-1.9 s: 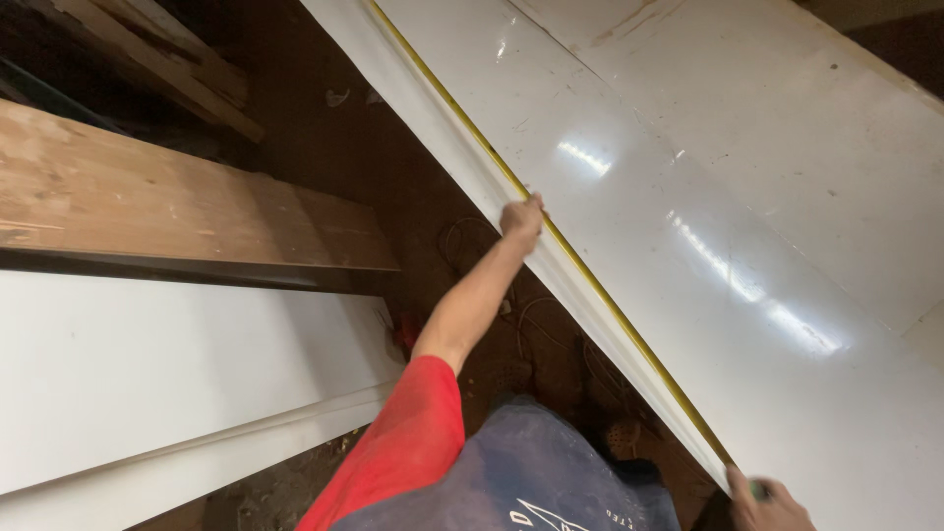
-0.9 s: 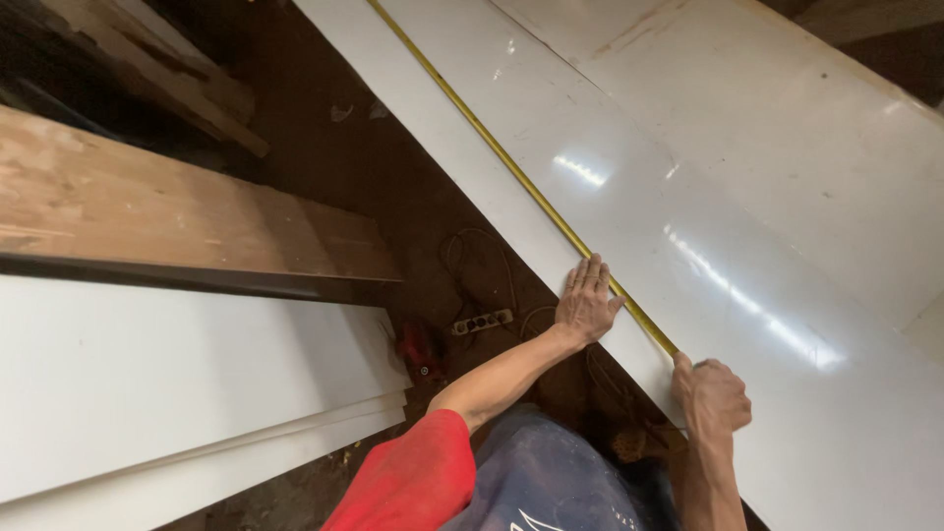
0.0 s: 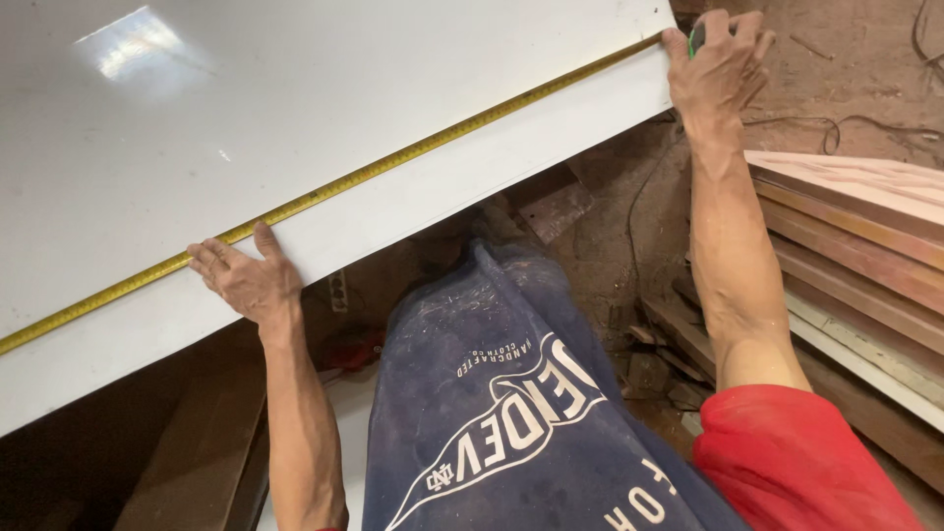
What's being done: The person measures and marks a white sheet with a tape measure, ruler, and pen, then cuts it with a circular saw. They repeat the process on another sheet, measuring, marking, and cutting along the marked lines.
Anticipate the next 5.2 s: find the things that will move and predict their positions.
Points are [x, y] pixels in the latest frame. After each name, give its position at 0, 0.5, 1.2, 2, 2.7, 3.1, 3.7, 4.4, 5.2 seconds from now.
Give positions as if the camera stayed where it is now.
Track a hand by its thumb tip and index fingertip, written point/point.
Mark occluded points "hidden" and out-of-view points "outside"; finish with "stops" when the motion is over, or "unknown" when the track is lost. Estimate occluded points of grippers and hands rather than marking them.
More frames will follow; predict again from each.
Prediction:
green and black tape measure with yellow blade: [698, 37] [714, 18] [603, 187] [731, 182] [634, 170] [611, 158] stops
steel square ruler with red handle: hidden hidden hidden [592, 62] [592, 62] [592, 62] [566, 57] [558, 52] [876, 79]
black pen: hidden hidden hidden hidden hidden hidden [548, 89] [514, 100] [744, 170]
left hand: [260, 220]/[201, 241] [258, 219]/[201, 240] [418, 201]/[393, 176] [737, 164]/[749, 139] [622, 145]/[608, 141] [549, 148]/[540, 142] [529, 123]/[518, 114] [505, 120]/[493, 122] [722, 171]/[700, 181]
right hand: [667, 35]/[698, 25] [686, 23]/[718, 12] [572, 184]/[599, 175] [723, 179]/[732, 169] [627, 165]/[636, 167] [594, 145]/[599, 145] [544, 99]/[544, 103] [521, 113]/[523, 104] [724, 171]/[743, 150]

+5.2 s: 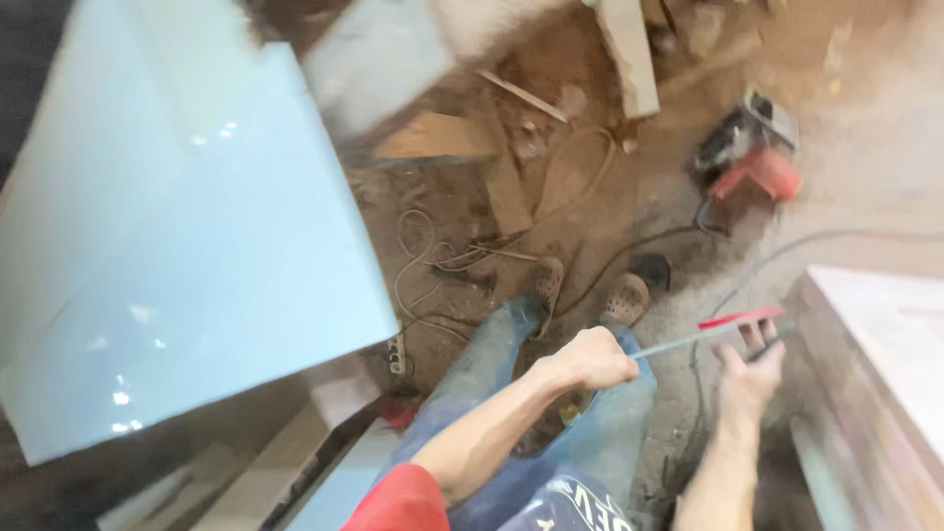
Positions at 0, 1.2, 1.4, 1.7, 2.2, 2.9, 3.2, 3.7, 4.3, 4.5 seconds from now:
steel square ruler with red handle: [701, 333] [306, 277] [277, 290] [297, 271] [289, 263] [292, 251] [297, 248] [303, 246] stops
black pen: [764, 348] [458, 354] [444, 353] [441, 339] [441, 341] [445, 339] [447, 339] [468, 350] [473, 308] [416, 263]
left hand: [627, 368]/[609, 370] [376, 338]/[368, 304] [386, 387]/[384, 314] [392, 377]/[409, 313] [394, 374]/[411, 315] [397, 372]/[416, 313] [403, 369]/[421, 313] [407, 375]/[425, 316] [407, 368]/[428, 311] [409, 367]/[428, 309]
right hand: [723, 344]/[770, 316] [422, 351]/[432, 349] [411, 353]/[418, 343] [410, 341]/[417, 331] [411, 344]/[415, 336] [417, 340]/[418, 333] [419, 341]/[421, 332] [438, 346]/[445, 337] [450, 308]/[459, 289] [387, 265]/[396, 250]

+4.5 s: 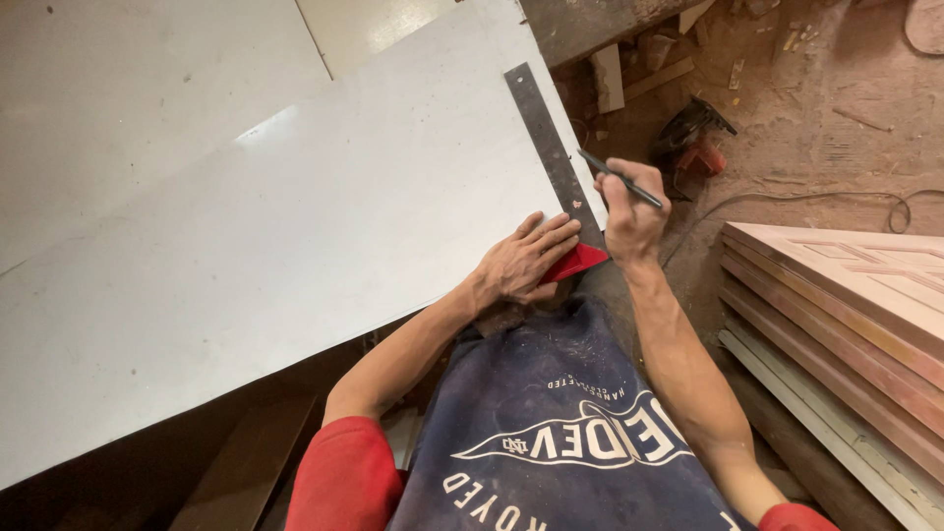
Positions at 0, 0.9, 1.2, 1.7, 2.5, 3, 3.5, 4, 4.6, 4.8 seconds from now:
steel square ruler with red handle: [553, 156] [553, 163] [558, 173] [583, 171] [503, 88] [537, 131] [563, 140] stops
black pen: [621, 178] [566, 104] [625, 224] [641, 278] [634, 215] [629, 246] [668, 264] [730, 245] [705, 220] [698, 211]
long glossy white sheet: [280, 251] [280, 251] [280, 251] [280, 251] [254, 255] [258, 276] [312, 258] [376, 253] stops
left hand: [555, 286]/[573, 235] [554, 291]/[574, 235] [552, 290]/[572, 237] [554, 287]/[586, 247] outside [492, 46]/[488, 31] [502, 32]/[490, 54] [522, 67]/[512, 46] [518, 71]/[510, 38] [522, 67]/[514, 51]
right hand: [614, 176]/[611, 167] [558, 101]/[556, 98] [617, 222]/[613, 221] [595, 258]/[613, 279] [609, 196]/[621, 208] [606, 226]/[622, 251] [640, 243]/[656, 274] [722, 228]/[700, 233] [728, 222]/[700, 220] [721, 211]/[692, 210]

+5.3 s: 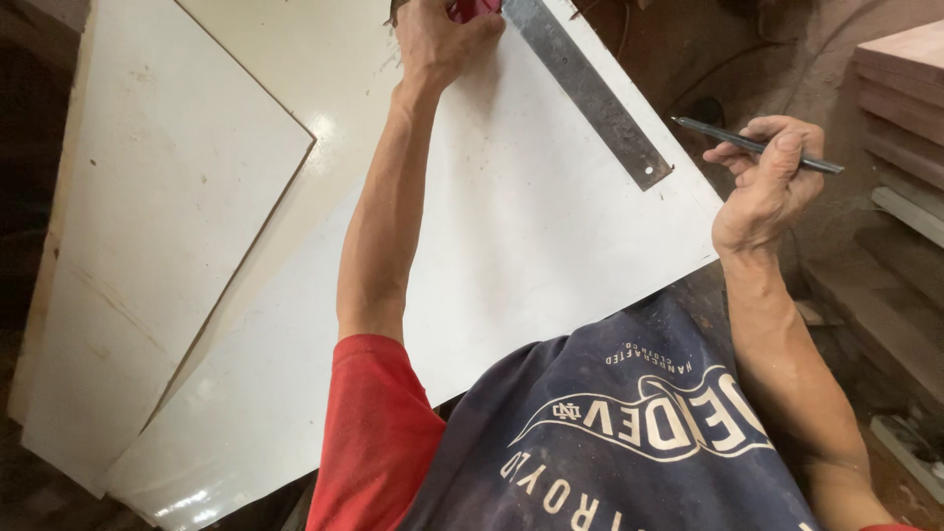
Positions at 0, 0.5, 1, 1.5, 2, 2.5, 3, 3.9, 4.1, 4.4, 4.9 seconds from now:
steel square ruler with red handle: [578, 81] [559, 89] [576, 66] [580, 54] [576, 90] [559, 76] [552, 73] [550, 80] [550, 67] outside [877, 140]
black pen: [757, 145] [754, 145] [628, 49] [576, 13] [715, 189] [641, 95] [642, 118] [712, 218] [820, 227] [873, 234] outside
left hand: [495, 23]/[475, 11] [490, 16]/[472, 22] [493, 19]/outside [494, 20]/outside [494, 18]/[471, 3] [492, 25]/outside [493, 24]/outside [490, 25]/outside [485, 6]/outside outside [897, 281]/[874, 243]
right hand: [796, 139]/[757, 137] [781, 140]/[746, 138] [626, 56]/[624, 45] [568, 19]/[568, 10] [702, 190]/[702, 178] [623, 94]/[632, 90] [627, 120]/[633, 110] [706, 223]/[709, 211] [805, 222]/[806, 221] [881, 198]/[818, 191] [930, 172]/[934, 205]

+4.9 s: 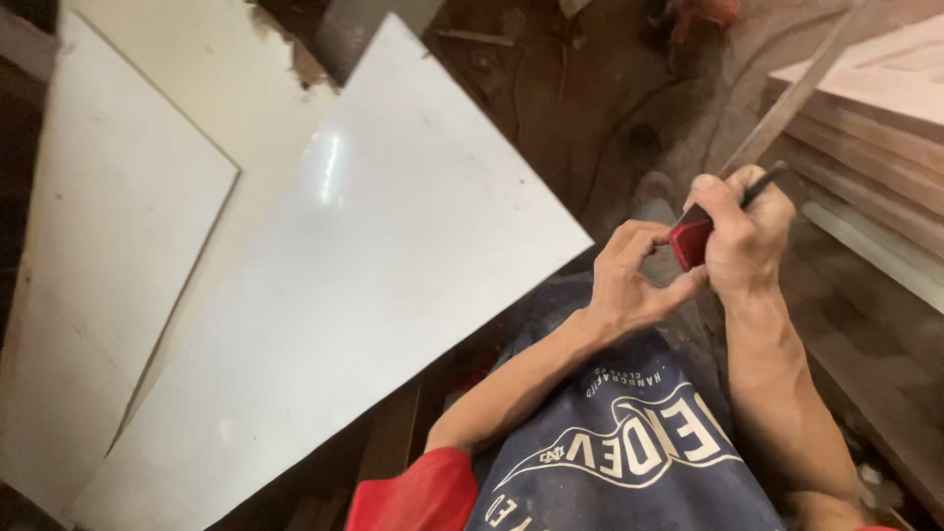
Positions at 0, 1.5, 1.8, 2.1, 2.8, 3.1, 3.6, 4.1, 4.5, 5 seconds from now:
green and black tape measure with yellow blade: [642, 143] [645, 178] [721, 192] [628, 206] [440, 261] [445, 255] [444, 246] [452, 238] [483, 116] [465, 131]
steel square ruler with red handle: [745, 155] [709, 155] [709, 155] [709, 155] hidden hidden hidden hidden hidden hidden
black pen: [758, 186] [664, 167] [746, 156] [663, 162] [485, 160] [437, 266] [428, 232] [477, 147] [521, 70] [510, 91]
long glossy white sheet: [332, 295] [332, 295] [332, 295] [332, 295] [281, 318] stops
left hand: [697, 271]/[675, 238] [652, 207]/[638, 205] [727, 208]/[692, 183] [631, 231]/[600, 197] [421, 282]/[405, 256] [414, 265]/[429, 250] [404, 266]/[409, 245] [411, 239]/[421, 245] [291, 335]/[313, 329] [369, 254]/[383, 253]
right hand: [707, 175]/[718, 203] [652, 170]/[650, 173] [734, 161]/[714, 182] [636, 175]/[646, 189] [465, 175]/[487, 167] [440, 298]/[430, 264] [410, 259]/[425, 236] [444, 271]/[423, 241] [476, 152]/[464, 135] [465, 150]/[462, 134]

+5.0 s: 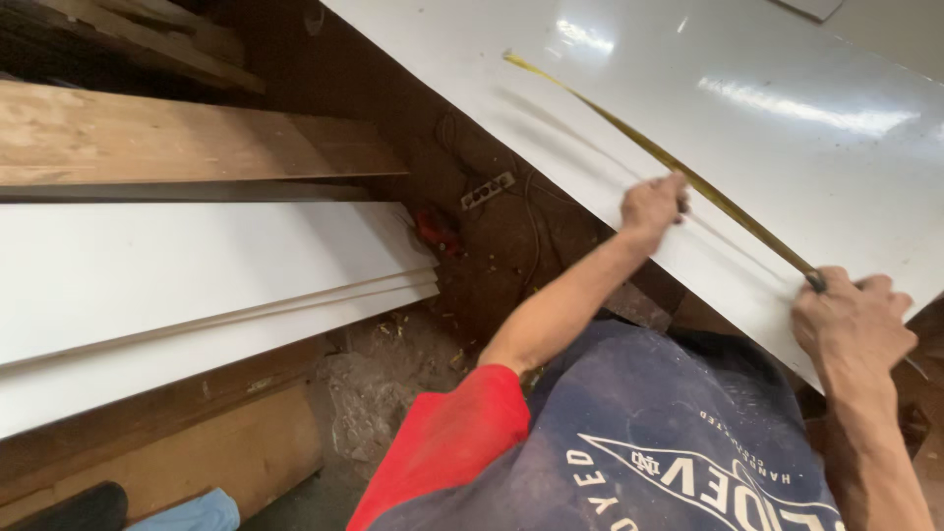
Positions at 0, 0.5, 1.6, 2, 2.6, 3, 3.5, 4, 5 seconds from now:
green and black tape measure with yellow blade: [829, 289] [800, 293] [920, 371] [876, 315] [816, 268] outside outside outside outside
black pen: [903, 357] [872, 377] [921, 389] [943, 394] [883, 338] [926, 373] outside outside outside
left hand: [675, 177]/[677, 194] [732, 218]/[727, 232] [598, 82]/[607, 103] [635, 111]/[644, 133] [698, 157]/[686, 173] [671, 132]/[665, 153] [675, 149]/[671, 159] [777, 247]/[779, 227] [751, 215]/[747, 205]
right hand: [817, 296]/[828, 288] [788, 296]/[790, 295] unknown

